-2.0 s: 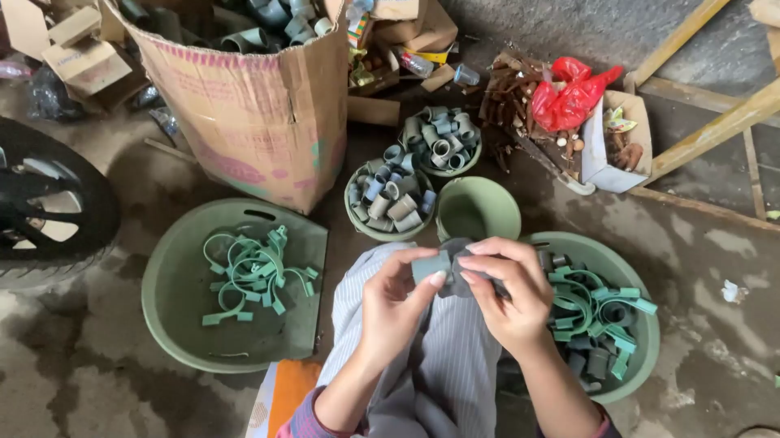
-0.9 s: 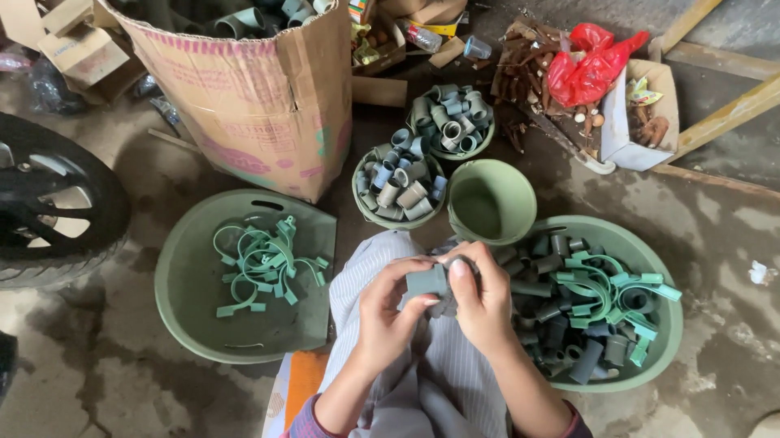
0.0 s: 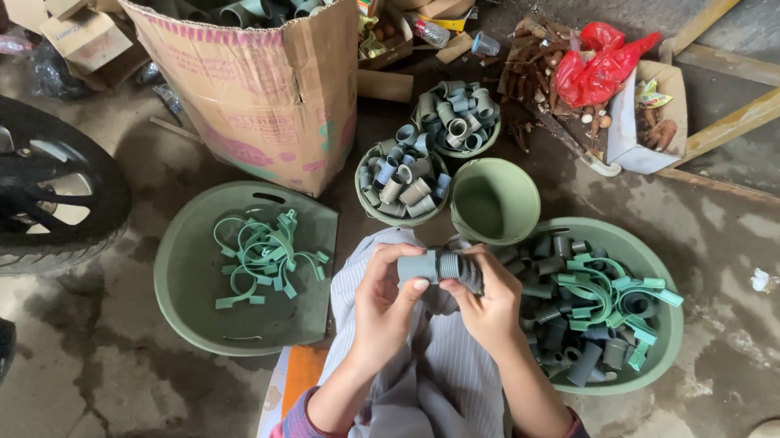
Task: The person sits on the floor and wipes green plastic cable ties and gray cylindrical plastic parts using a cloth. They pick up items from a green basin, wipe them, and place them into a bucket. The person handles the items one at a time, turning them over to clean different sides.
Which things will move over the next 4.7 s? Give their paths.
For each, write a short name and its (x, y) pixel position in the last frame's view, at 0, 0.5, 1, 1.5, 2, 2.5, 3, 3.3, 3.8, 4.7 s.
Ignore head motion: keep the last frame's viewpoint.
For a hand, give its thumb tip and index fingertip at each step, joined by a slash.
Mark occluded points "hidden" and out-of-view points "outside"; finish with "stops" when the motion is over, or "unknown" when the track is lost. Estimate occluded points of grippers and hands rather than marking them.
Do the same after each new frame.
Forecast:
gray threaded pipe fitting: (428, 268) (409, 255) (416, 267) (412, 267) (405, 243) (426, 266) (413, 261) (403, 245) (407, 258) (414, 248)
gray and lime cloth: (461, 280) (450, 273) (452, 277) (446, 296) (435, 279) (445, 281) (441, 287) stops
left hand: (422, 277)/(419, 252) (408, 262)/(409, 237) (415, 282)/(407, 257) (418, 280)/(412, 245) (383, 252)/(421, 226) (386, 244)/(413, 220) (416, 291)/(415, 231) (416, 246)/(418, 234) (428, 250)/(412, 245) (413, 250)/(413, 238)
right hand: (445, 277)/(457, 262) (424, 288)/(453, 250) (433, 282)/(449, 258) (441, 271)/(454, 257) (423, 300)/(437, 250) (437, 280)/(451, 254) (420, 314)/(432, 256) (458, 277)/(444, 254) (425, 277)/(435, 235) (416, 288)/(420, 285)

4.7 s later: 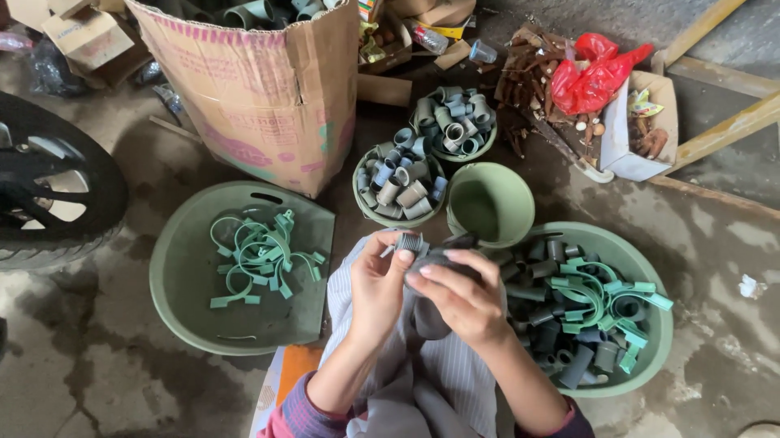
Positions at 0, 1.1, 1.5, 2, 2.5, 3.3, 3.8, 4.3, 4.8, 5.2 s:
gray threaded pipe fitting: (409, 246) (399, 254) (395, 257) (401, 267) (404, 269) (413, 267) (411, 256) (407, 274) (427, 255) (406, 269)
gray and lime cloth: (435, 286) (427, 300) (427, 309) (424, 312) (422, 321) (428, 309) (427, 299) (433, 305) (428, 300) (434, 303)
left hand: (408, 248)/(408, 237) (397, 243)/(405, 238) (378, 227)/(393, 228) (398, 227)/(417, 228) (369, 235)/(409, 240) (389, 261)/(425, 255) (402, 250)/(420, 238) (384, 255)/(415, 244) (394, 253)/(437, 239) (367, 250)/(394, 262)
right hand: (411, 285)/(415, 282) (439, 264)/(436, 258) (448, 280)/(446, 259) (420, 287)/(414, 269) (430, 291)/(424, 271) (433, 295)/(431, 291) (420, 287)/(422, 282) (435, 279)/(431, 269) (416, 292)/(421, 283) (445, 280)/(443, 274)

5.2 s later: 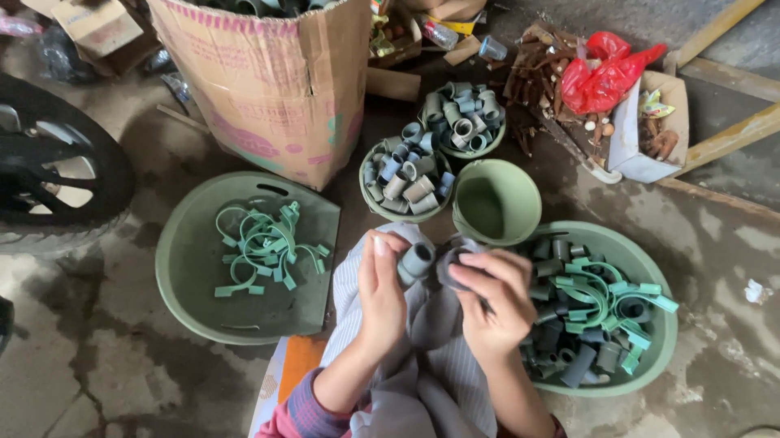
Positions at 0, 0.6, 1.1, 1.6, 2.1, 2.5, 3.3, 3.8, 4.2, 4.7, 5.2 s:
gray threaded pipe fitting: (416, 262) (427, 268) (443, 290) (366, 197) (389, 162) hidden hidden hidden hidden hidden hidden
gray and lime cloth: (444, 296) (441, 301) (446, 318) (511, 260) (449, 207) (433, 184) (402, 181) hidden hidden hidden (418, 205)
green curved plastic clamp: hidden hidden hidden hidden hidden hidden hidden (281, 233) (292, 220) (249, 213) (353, 183)
green curved plastic clamp: hidden hidden hidden hidden hidden hidden hidden (289, 212) (299, 217) (296, 217) (311, 224)
left hand: (377, 242)/(403, 255) (391, 243)/(402, 268) (426, 243)/(437, 264) (373, 200)/(364, 186) (407, 158)/(398, 154) (419, 153)/(413, 144) (309, 231)/(312, 230) (290, 247)/(289, 239) (301, 225)/(305, 221) (268, 216)/(274, 212) (342, 221)/(362, 233)
right hand: (455, 274)/(454, 267) (442, 291)/(436, 287) (457, 249)/(450, 243) (565, 176)/(553, 175) (437, 163)/(428, 156) (426, 157)/(426, 148) (379, 158)/(372, 156) (304, 215)/(293, 205) (304, 215)/(298, 216) (304, 228)/(293, 225) (462, 147)/(481, 149)

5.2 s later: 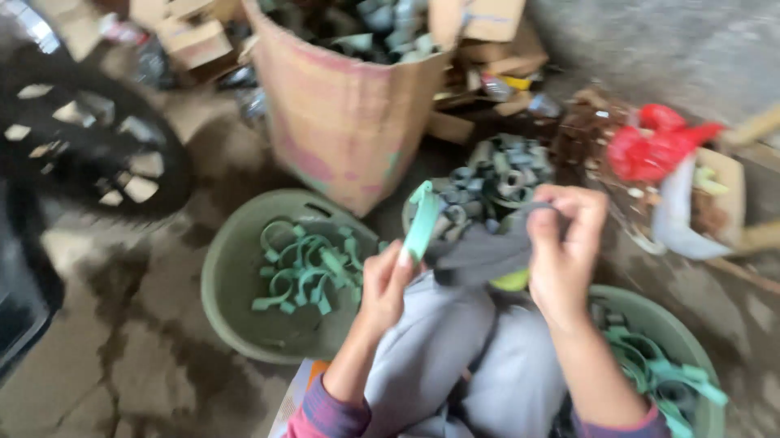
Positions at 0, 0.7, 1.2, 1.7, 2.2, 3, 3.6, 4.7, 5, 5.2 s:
gray and lime cloth: (487, 253) (556, 356) (507, 319) (530, 313) (544, 294) (535, 295) (558, 310) (536, 308) stops
green curved plastic clamp: (422, 221) (541, 360) (539, 311) (539, 357) (527, 332) (525, 324) (515, 304) (521, 356) (511, 346) (517, 353)
green curved plastic clamp: (361, 252) (382, 267) stops
left hand: (407, 256)/(422, 270) (510, 372)/(505, 404) (492, 333)/(488, 369) (511, 369)/(497, 388) (495, 339)/(486, 371) (525, 328)/(521, 350) (496, 298)/(477, 331) (531, 368)/(490, 369) (518, 349)/(481, 354) (522, 359)/(485, 362)
right hand: (541, 206)/(559, 210) (610, 357)/(573, 323) (513, 333)/(503, 325) (583, 335)/(561, 306) (504, 339)/(510, 330) (542, 305)/(535, 297) (561, 299)/(575, 271) (555, 296)/(549, 281) (539, 309)/(557, 265) (550, 304)/(552, 287)

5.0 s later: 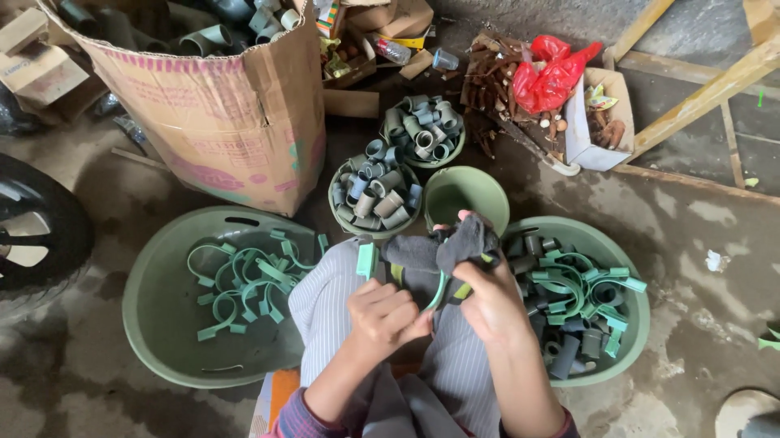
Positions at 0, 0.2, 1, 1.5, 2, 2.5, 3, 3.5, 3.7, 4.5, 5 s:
gray and lime cloth: (446, 258) (446, 260) (446, 267) (444, 268) (472, 238) (413, 276) (413, 272) (442, 283) (423, 262) (443, 288) (413, 334)
green curved plastic clamp: (427, 307) (433, 311) (420, 254) (376, 236) (375, 247) (379, 236) (384, 239) (367, 257) (354, 241) (351, 247) (407, 247)
left hand: (431, 307)/(402, 323) (436, 316)/(408, 329) (395, 269)/(409, 297) (365, 245)/(388, 260) (363, 232)/(384, 221) (371, 215)/(390, 198) (382, 228)/(410, 200) (338, 229)/(366, 199) (342, 240)/(368, 248) (323, 239)/(346, 257) (411, 248)/(420, 257)
right hand: (448, 263)/(459, 216) (457, 256)/(453, 239) (442, 257)/(443, 248) (468, 243)/(462, 216) (497, 278)/(487, 239) (396, 296)/(408, 288) (409, 285)/(402, 285) (481, 255)/(476, 251) (419, 275)/(416, 267) (476, 277)/(465, 267) (431, 306)/(417, 311)

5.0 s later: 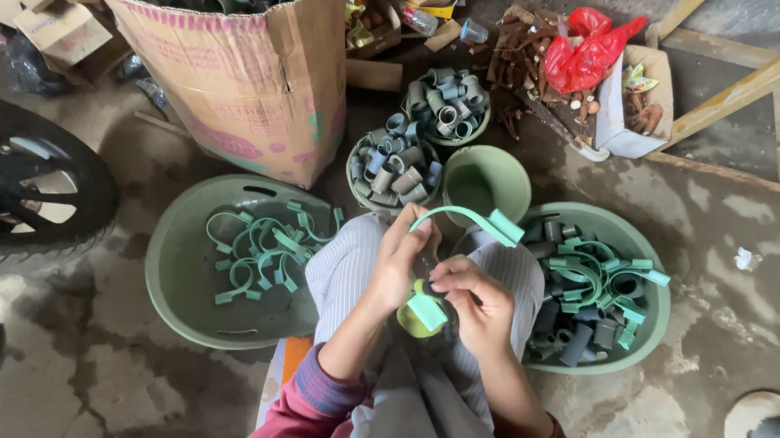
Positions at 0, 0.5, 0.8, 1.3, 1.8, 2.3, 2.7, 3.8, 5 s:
gray and lime cloth: (425, 309) (412, 287) (427, 260) (404, 304) (411, 300) (419, 276) (442, 223) (431, 231) (467, 250)
green curved plastic clamp: (424, 221) (429, 224) (428, 225) (422, 223) (427, 229) (428, 220) (424, 224) (429, 218) (401, 216)
left hand: (428, 223)/(437, 233) (404, 222)/(442, 209) (399, 224)/(442, 212) (405, 220)/(435, 209) (410, 224)/(444, 219) (397, 210)/(447, 198) (410, 216)/(440, 196) (412, 207)/(449, 193) (393, 207)/(389, 183)
right hand: (446, 283)/(431, 287) (421, 287)/(408, 281) (444, 253)/(427, 244) (416, 308)/(396, 313) (429, 286)/(409, 289) (432, 254)/(411, 241) (430, 242)/(416, 227) (438, 242)/(423, 222) (468, 253)/(467, 241)

